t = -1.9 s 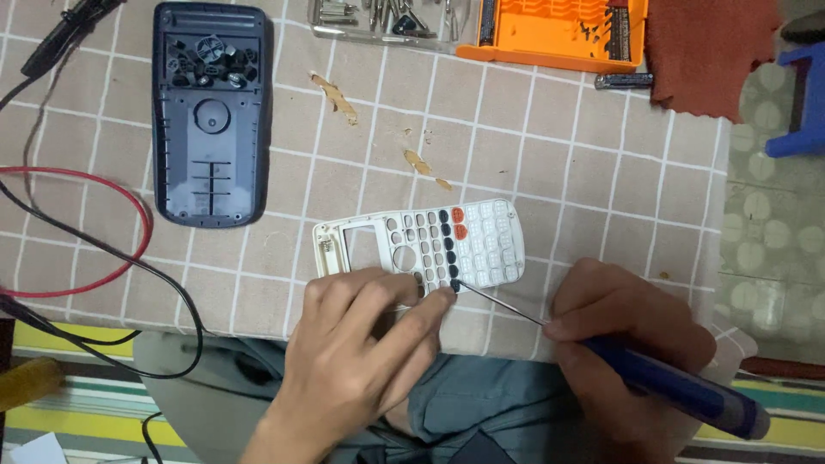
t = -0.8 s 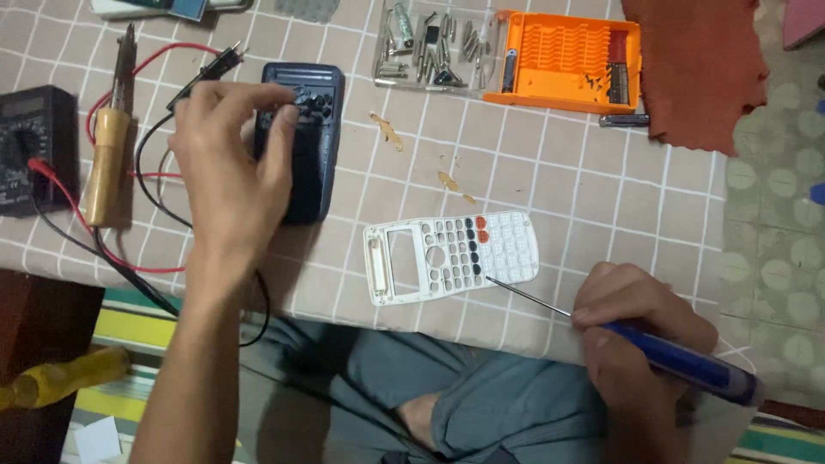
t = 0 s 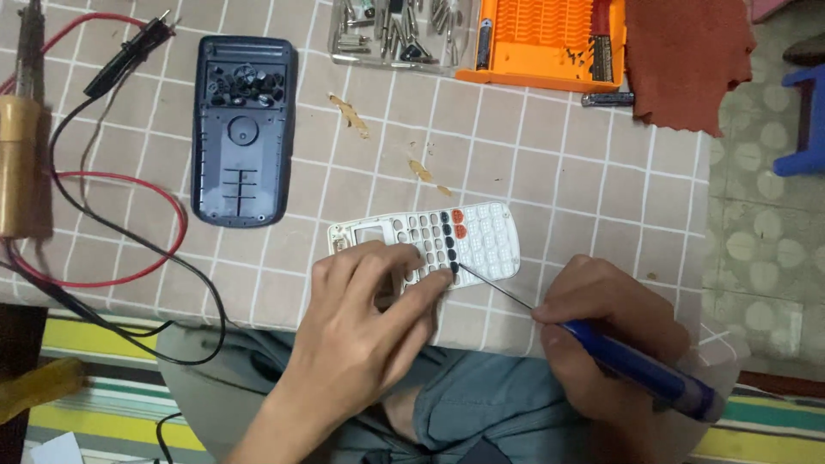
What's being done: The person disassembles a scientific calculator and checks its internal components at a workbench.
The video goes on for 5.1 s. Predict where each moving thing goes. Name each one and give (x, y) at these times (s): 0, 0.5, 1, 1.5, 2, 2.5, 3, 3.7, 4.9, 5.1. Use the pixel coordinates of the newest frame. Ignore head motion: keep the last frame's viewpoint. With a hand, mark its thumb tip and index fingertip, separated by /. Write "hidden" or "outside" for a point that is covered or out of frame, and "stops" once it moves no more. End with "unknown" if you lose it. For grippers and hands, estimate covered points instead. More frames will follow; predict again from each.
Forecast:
blue-handled screwdriver: (603, 348) (598, 345) (604, 347) (625, 346) (614, 335) (593, 347) (589, 349) (584, 349) (614, 351) (605, 340)
black calculator key: (454, 267) (454, 267) (453, 270) (226, 96) (219, 79) hidden hidden hidden hidden hidden
black calculator key: (451, 255) (451, 255) (451, 255) (451, 255) (451, 255) (451, 255) (451, 255) (451, 255) (446, 274) (431, 276)
left hand: (429, 319)/(443, 275) (438, 300)/(436, 259) (453, 289)/(443, 268) (227, 111)/(213, 103) (218, 88)/(208, 70) (439, 317)/(447, 275) (437, 307)/(441, 270) (450, 293)/(440, 263) (453, 290)/(444, 268) (442, 285)/(433, 266)
right hand: (546, 322)/(549, 310) (541, 331)/(545, 315) (547, 328)/(547, 319) (576, 328)/(567, 317) (574, 326)/(563, 318) (543, 337)/(541, 312) (539, 344)/(537, 320) (537, 331)/(540, 311) (567, 318)/(566, 311) (564, 321)/(559, 304)

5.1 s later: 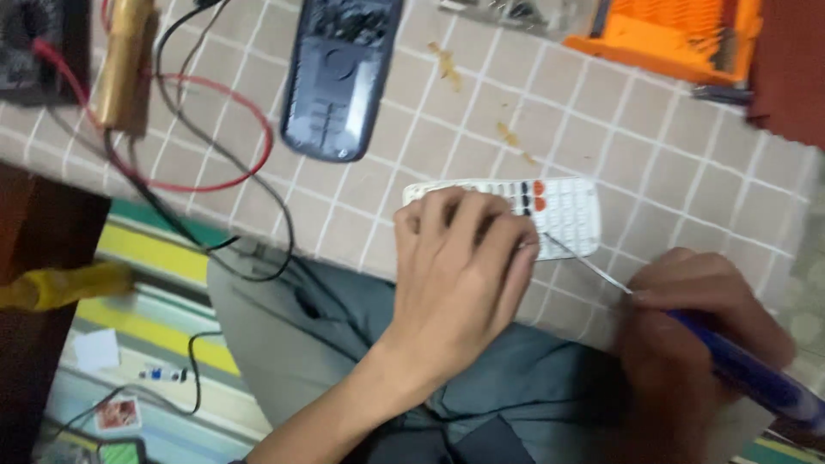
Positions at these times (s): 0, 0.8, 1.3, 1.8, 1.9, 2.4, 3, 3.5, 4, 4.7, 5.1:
blue-handled screwdriver: (699, 338) (693, 322) (710, 325) (716, 318) (728, 315) (688, 296) (662, 301) (651, 305) (666, 306) (677, 295) (655, 293)
white calculator front shell: (503, 222) (503, 222) (503, 222) (518, 228) (530, 231) (512, 246) (508, 236) stops
black calculator key: (534, 238) (396, 99) (348, 5) hidden hidden hidden hidden hidden hidden hidden hidden
black calculator key: (527, 211) (527, 211) (527, 211) (527, 211) (527, 211) (527, 211) (527, 211) (519, 234) (513, 229) (372, 26) hidden
left hand: (530, 254)/(528, 232) (391, 115)/(386, 104) (332, 26)/outside (500, 267)/(501, 188) (539, 313)/(542, 211) (519, 321)/(527, 235) (525, 295)/(545, 252) (538, 285)/(548, 232) (530, 260)/(530, 237) (385, 33)/(378, 22) (506, 245)/(530, 216)
right hand: (654, 313)/(648, 295) (650, 296)/(642, 288) (660, 295)/(657, 292) (673, 300)/(673, 285) (680, 296)/(683, 276) (642, 290)/(636, 278) (628, 283)/(630, 276) (614, 289)/(615, 282) (626, 291)/(626, 283) (642, 285)/(638, 278) (621, 271)/(622, 263)

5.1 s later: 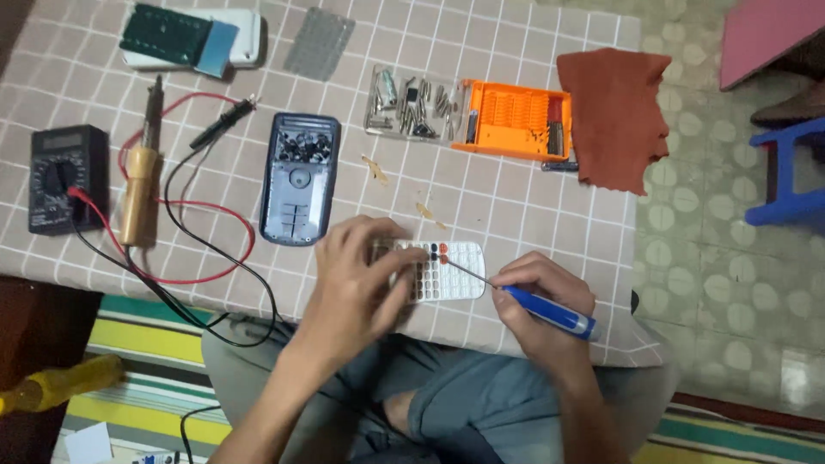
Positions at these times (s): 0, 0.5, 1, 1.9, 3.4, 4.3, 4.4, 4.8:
blue-handled screwdriver: (526, 300) (516, 298) (526, 301) (514, 306) (507, 296) (519, 294) (520, 295) (526, 303)
black calculator key: (433, 247) (433, 247) (433, 247) (433, 247) (433, 247) (397, 235) hidden hidden
left hand: (408, 277)/(419, 255) (416, 282)/(421, 256) (418, 281)/(420, 248) (423, 278)/(426, 253) (411, 270)/(416, 248) (381, 243)/(378, 230) (329, 216)/(326, 206) (343, 250)/(345, 223)
right hand: (501, 287)/(500, 281) (489, 289)/(487, 278) (496, 293)/(496, 284) (487, 297)/(485, 289) (480, 291)/(478, 275) (493, 289)/(492, 275) (496, 288)/(496, 276) (499, 291)/(498, 283)

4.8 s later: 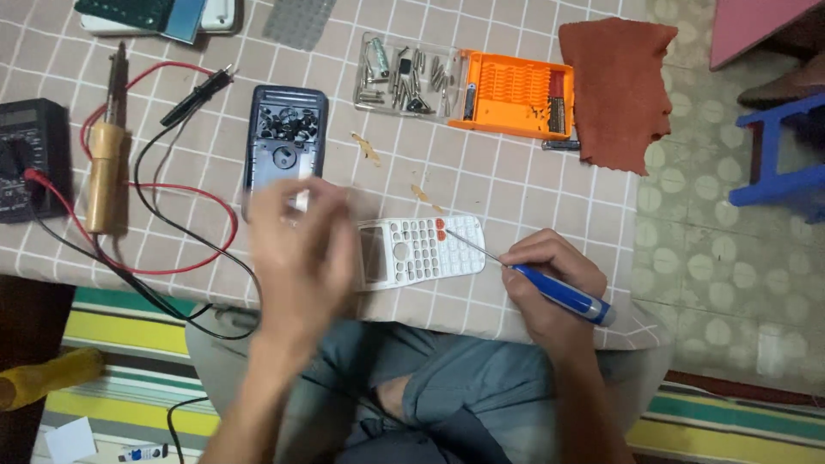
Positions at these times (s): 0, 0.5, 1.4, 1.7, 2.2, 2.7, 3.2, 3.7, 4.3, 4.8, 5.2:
blue-handled screwdriver: (536, 278) (559, 295) (550, 304) (562, 302) (566, 290) (549, 287) (546, 290) (544, 298) (568, 292) (548, 287) (533, 283)
white calculator key: hidden hidden (451, 263) (448, 262) (283, 132) (313, 143) stops
white calculator key: hidden hidden hidden hidden hidden hidden hidden (450, 253) (305, 178) (304, 164) (304, 164)
left hand: (344, 224)/(347, 195) (430, 293)/(436, 266) (448, 277)/(447, 253) (443, 276)/(440, 254) (281, 145)/(273, 129) (427, 275)/(436, 244) (435, 286)/(444, 255) (448, 266)/(447, 245) (317, 187)/(302, 172) (418, 271)/(429, 242) (446, 278)/(447, 242)
right hand: (507, 267)/(507, 258) (529, 285)/(533, 279) (518, 293)/(522, 288) (529, 294)/(530, 288) (541, 283)/(535, 276) (521, 279)/(522, 270) (518, 280)/(521, 274) (517, 289)/(520, 281) (541, 282)/(539, 274) (521, 278)/(522, 267) (509, 276)/(510, 263)

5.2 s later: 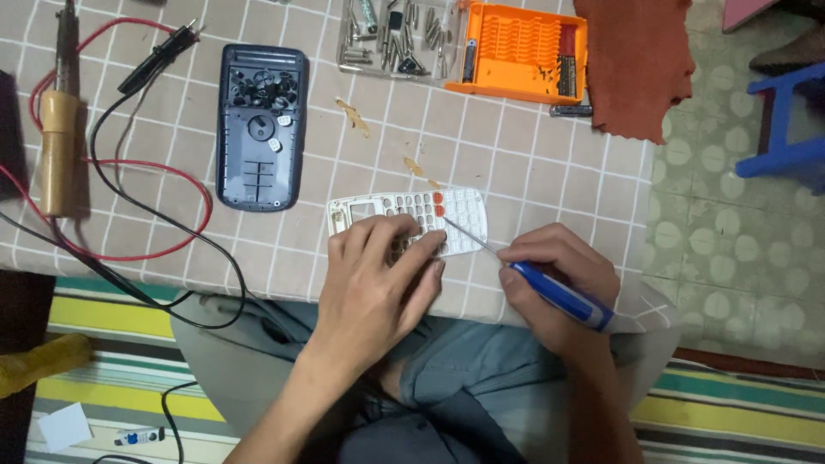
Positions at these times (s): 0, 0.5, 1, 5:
left hand: (438, 273)/(438, 234) (438, 256)/(436, 221) (438, 245)/(429, 230) outside

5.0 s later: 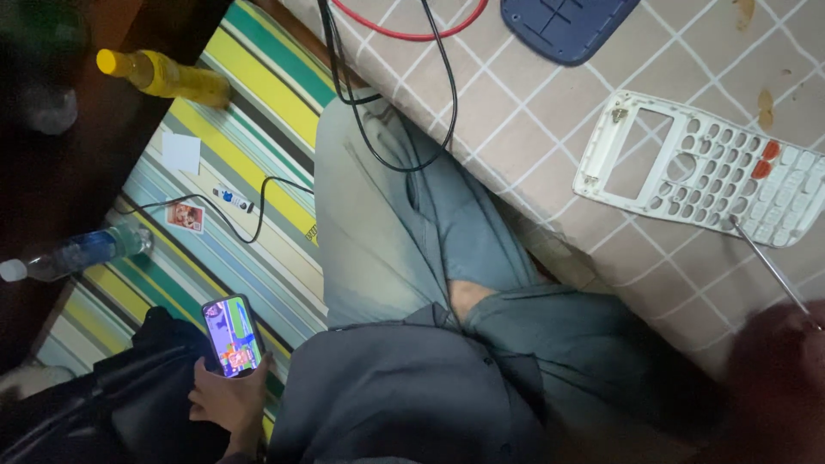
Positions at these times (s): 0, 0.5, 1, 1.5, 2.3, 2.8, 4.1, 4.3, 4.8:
white calculator front shell: (696, 169) (696, 169) (696, 169) (708, 225) (689, 219) (686, 213) (675, 211) stops
smartphone: (233, 336) (251, 353) hidden hidden hidden hidden hidden hidden hidden
orange calculator key: (762, 169) (762, 169) (762, 169) (762, 169) (762, 169) (781, 228) (711, 15) stops
orange calculator key: (771, 150) (771, 150) (771, 150) (771, 150) (771, 150) (771, 150) (771, 150) (771, 150) (768, 202)
left hand: (270, 360)/(197, 363) (287, 377)/(217, 378) unknown

